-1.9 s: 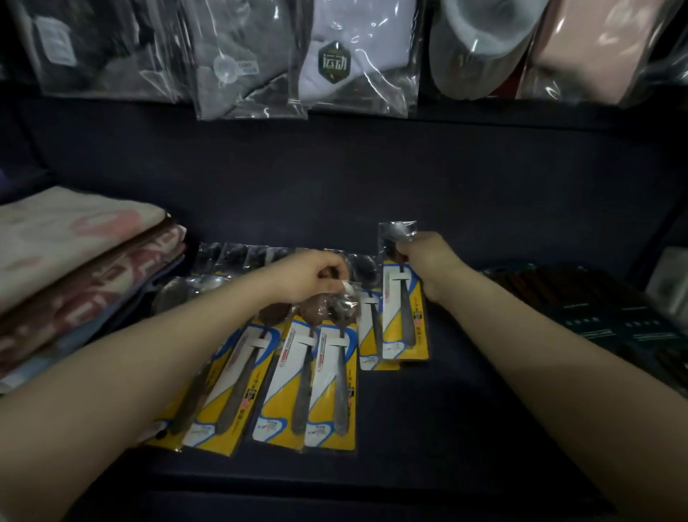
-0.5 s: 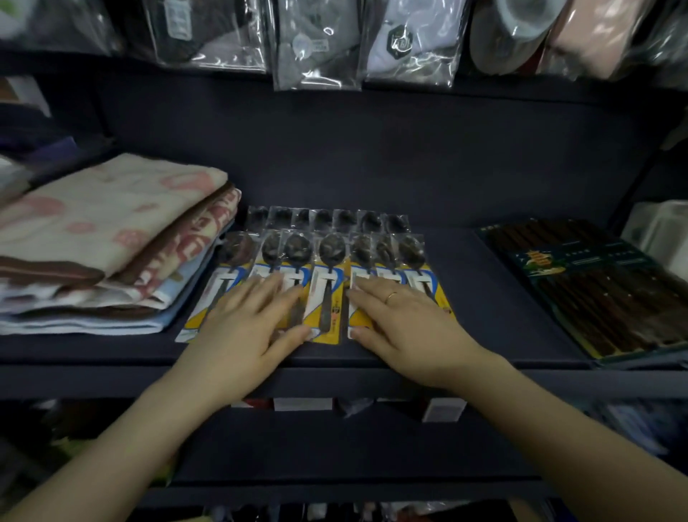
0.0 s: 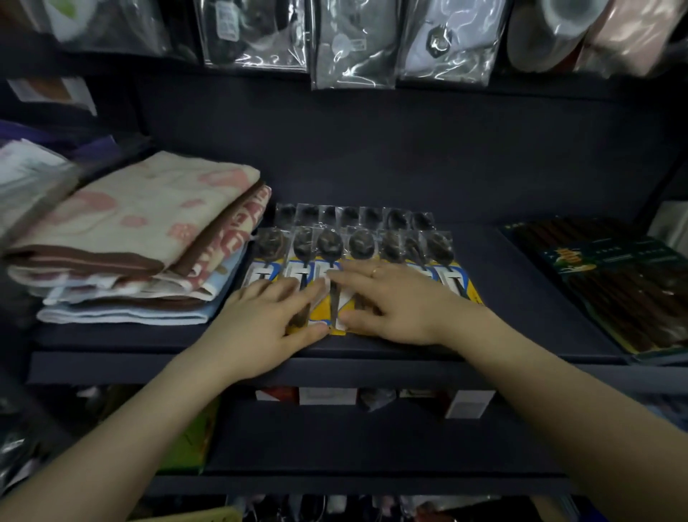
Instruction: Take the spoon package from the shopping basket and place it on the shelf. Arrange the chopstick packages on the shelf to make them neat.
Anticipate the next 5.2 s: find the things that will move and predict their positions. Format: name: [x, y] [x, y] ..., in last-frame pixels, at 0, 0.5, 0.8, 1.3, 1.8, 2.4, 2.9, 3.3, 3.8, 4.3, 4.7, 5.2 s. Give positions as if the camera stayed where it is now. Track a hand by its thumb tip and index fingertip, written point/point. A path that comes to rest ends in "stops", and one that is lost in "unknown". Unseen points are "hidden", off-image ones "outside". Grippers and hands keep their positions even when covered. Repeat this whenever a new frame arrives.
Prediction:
stack of brown chopstick packages with green labels: [611, 280] [611, 280] [611, 280] [611, 280] [578, 283] [568, 283] [574, 264] [602, 279] [612, 286] [629, 328] [658, 359] outside
left hand: [322, 332]/[326, 272] [312, 333]/[314, 291] [319, 337]/[332, 290] [328, 325]/[339, 283] [594, 298]/[570, 261] outside/[661, 271] [686, 260]/[599, 257] outside/[684, 270] outside outside outside outside
right hand: [336, 315]/[326, 269] [316, 328]/[311, 287] [360, 331]/[343, 296] [363, 330]/[355, 300] [663, 269]/[685, 274] [678, 247]/[657, 258] outside/[687, 263] outside outside outside outside outside

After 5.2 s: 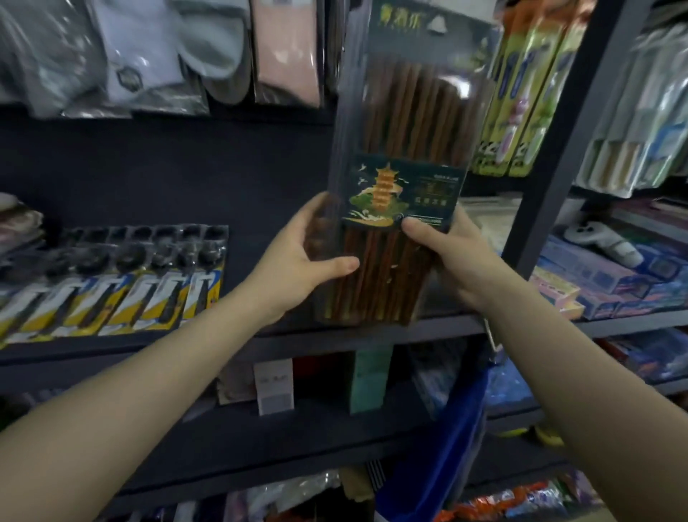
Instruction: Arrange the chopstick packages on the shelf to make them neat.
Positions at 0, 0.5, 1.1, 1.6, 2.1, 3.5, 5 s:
stack of brown chopstick packages with green labels: [400, 178] [376, 180] [369, 185] [366, 185] [380, 190] [411, 264] [407, 264]
left hand: [361, 262]/[334, 191] [350, 243]/[320, 184] [377, 129]/[327, 63] [372, 180]/[322, 116] [378, 226]/[333, 165] [400, 248]/[404, 248] [400, 254]/[392, 244]
right hand: [395, 217]/[405, 195] [374, 216]/[386, 186] [381, 120]/[408, 71] [383, 131]/[430, 76] [397, 192]/[402, 171] [438, 312]/[415, 261] [407, 244]/[425, 252]

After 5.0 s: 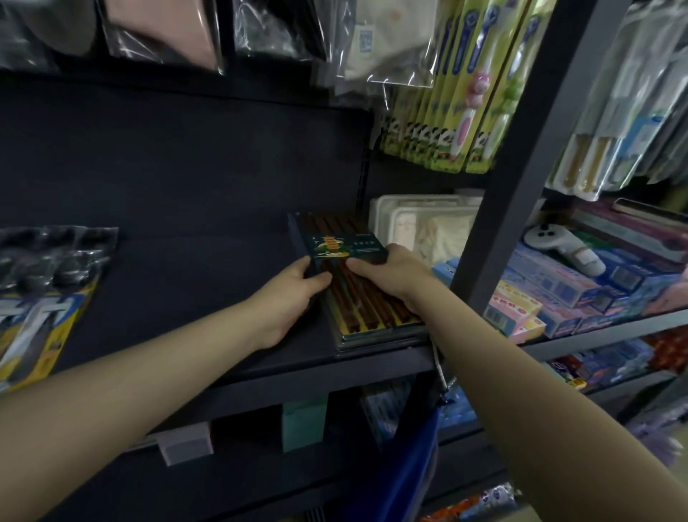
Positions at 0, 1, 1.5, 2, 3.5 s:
stack of brown chopstick packages with green labels: [355, 273] [371, 260] stops
left hand: [333, 272]/[327, 256] [81, 328]/[103, 308] outside outside outside
right hand: [343, 258]/[369, 266] [126, 311]/[129, 301] outside outside outside/[20, 299]

